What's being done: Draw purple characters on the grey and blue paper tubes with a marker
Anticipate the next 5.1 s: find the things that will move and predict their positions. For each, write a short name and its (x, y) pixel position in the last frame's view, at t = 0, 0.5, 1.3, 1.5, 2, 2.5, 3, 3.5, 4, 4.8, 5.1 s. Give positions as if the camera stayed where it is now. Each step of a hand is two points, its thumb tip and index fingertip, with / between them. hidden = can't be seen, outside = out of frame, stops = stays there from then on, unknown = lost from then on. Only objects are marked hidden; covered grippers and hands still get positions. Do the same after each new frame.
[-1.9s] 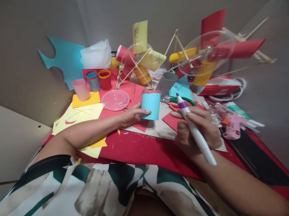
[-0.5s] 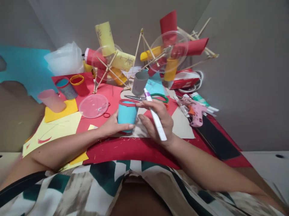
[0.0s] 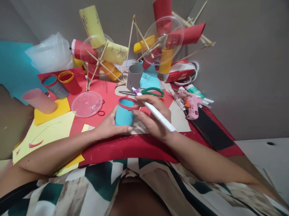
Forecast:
white marker with purple tip: (154, 110) (155, 111) (154, 108) (154, 109) (158, 103) (155, 110) (159, 106) (155, 111) (155, 108) (150, 114) (159, 112)
left hand: (137, 129)/(131, 106) (135, 128)/(131, 108) (134, 131)/(133, 107) (134, 131)/(133, 107) (133, 127)/(128, 106) (133, 128)/(126, 102) (128, 131)/(132, 115) (133, 129)/(126, 109) (131, 127)/(132, 110) (136, 129)/(129, 106) (134, 126)/(128, 102)
right hand: (132, 110)/(133, 99) (132, 110)/(132, 102) (134, 109)/(135, 98) (132, 111)/(133, 99) (137, 107)/(143, 90) (132, 111)/(135, 101) (137, 109)/(144, 94) (132, 110)/(136, 100) (134, 111)/(139, 99) (129, 114)/(133, 106) (135, 110)/(139, 102)

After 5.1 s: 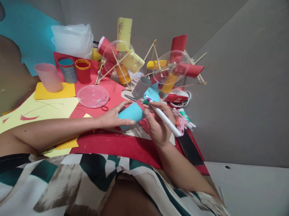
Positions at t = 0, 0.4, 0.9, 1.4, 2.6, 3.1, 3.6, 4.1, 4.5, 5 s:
blue paper tube with red rim: (131, 115) (132, 117) (132, 117) (126, 109) (132, 111) (131, 113) (132, 113) (130, 112) (132, 112) (132, 118)
white marker with purple tip: (163, 116) (163, 114) (165, 115) (165, 112) (171, 112) (170, 110) (170, 110) (160, 114) (168, 115) (170, 113)
left hand: (137, 124)/(134, 104) (136, 127)/(136, 112) (136, 128)/(136, 111) (135, 118)/(132, 108) (136, 120)/(133, 103) (136, 122)/(133, 110) (138, 121)/(135, 109) (137, 126)/(131, 107) (138, 125)/(134, 105) (135, 128)/(136, 123)
right hand: (143, 110)/(148, 104) (143, 109)/(149, 103) (144, 111)/(151, 104) (149, 108)/(156, 98) (148, 107)/(152, 99) (148, 106)/(153, 98) (146, 107)/(153, 99) (140, 109)/(145, 103) (144, 109)/(148, 103) (149, 111)/(154, 102)

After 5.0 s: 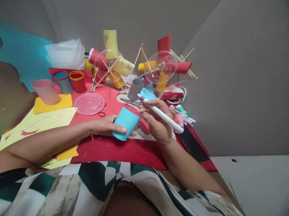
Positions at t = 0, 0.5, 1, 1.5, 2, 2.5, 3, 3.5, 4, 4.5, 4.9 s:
blue paper tube with red rim: (126, 122) (124, 117) (123, 118) (124, 123) (125, 119) (127, 117) (127, 109) (132, 115) (130, 109) (132, 113) (129, 112)
white marker with purple tip: (160, 113) (153, 118) (150, 121) (158, 117) (156, 119) (160, 115) (168, 106) (156, 105) (159, 105) (153, 107) (152, 109)
left hand: (130, 132)/(133, 126) (130, 131)/(126, 115) (131, 130)/(125, 114) (129, 133)/(135, 121) (131, 133)/(128, 114) (131, 130)/(128, 113) (126, 115)/(129, 113) (128, 119)/(131, 114) (129, 120)/(126, 110) (131, 122)/(132, 113) (129, 120)/(128, 109)
right hand: (140, 114)/(145, 105) (134, 114)/(138, 108) (132, 117)/(135, 111) (136, 117)/(140, 109) (134, 114)/(139, 110) (138, 112)/(143, 105) (149, 105)/(156, 95) (139, 111)/(144, 94) (142, 108)/(148, 93) (135, 112)/(144, 96) (135, 114)/(144, 96)

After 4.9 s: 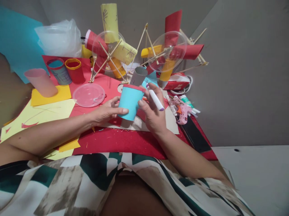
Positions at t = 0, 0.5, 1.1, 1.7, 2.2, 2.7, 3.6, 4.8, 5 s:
blue paper tube with red rim: (131, 103) (130, 103) (124, 100) (123, 101) (123, 102) (123, 100) (122, 99) (126, 103) (125, 103)
white marker with purple tip: (155, 98) (155, 101) (150, 112) (153, 118) (159, 119) (167, 119) (167, 118) (162, 120) (163, 120)
left hand: (131, 111)/(129, 100) (130, 110)/(135, 103) (123, 105)/(129, 101) (125, 108)/(127, 101) (127, 108)/(125, 101) (127, 107)/(125, 100) (123, 103)/(122, 101) (130, 112)/(127, 104) (130, 111)/(127, 104)
right hand: (137, 104)/(147, 85) (136, 105)/(149, 85) (138, 111)/(140, 97) (139, 118)/(142, 101) (141, 115)/(141, 106) (143, 114)/(147, 109) (149, 113)/(149, 109) (144, 113)/(144, 112) (142, 115)/(143, 112)

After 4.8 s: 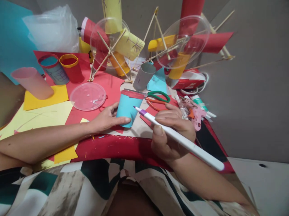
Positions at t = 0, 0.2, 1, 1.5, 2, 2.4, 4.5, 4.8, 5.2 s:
white marker with purple tip: (177, 137) (179, 139) (172, 136) (169, 134) (160, 128) (168, 133) (176, 135) (166, 130) (164, 129)
right hand: (152, 125)/(152, 125) (150, 126)/(152, 125) (148, 127)/(150, 123) (149, 127)/(149, 122) (146, 123)/(148, 118) (147, 125)/(148, 120) (147, 125)/(149, 122) (145, 122)/(144, 118) (146, 122)/(143, 118)

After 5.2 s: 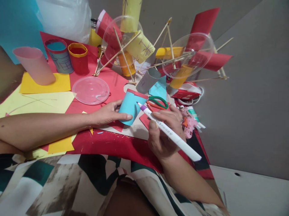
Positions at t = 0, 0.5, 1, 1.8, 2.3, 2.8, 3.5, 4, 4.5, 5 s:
white marker with purple tip: (168, 130) (164, 130) (161, 129) (161, 128) (162, 130) (174, 140) (157, 137) (155, 134) (155, 132) (162, 133)
right hand: (150, 122)/(149, 117) (147, 119)/(146, 115) (145, 118)/(145, 114) (146, 119)/(144, 115) (144, 119)/(143, 116) (148, 125)/(152, 127) (141, 122)/(143, 127) (140, 120)/(141, 124) (141, 119)/(142, 123) (145, 120)/(146, 123)

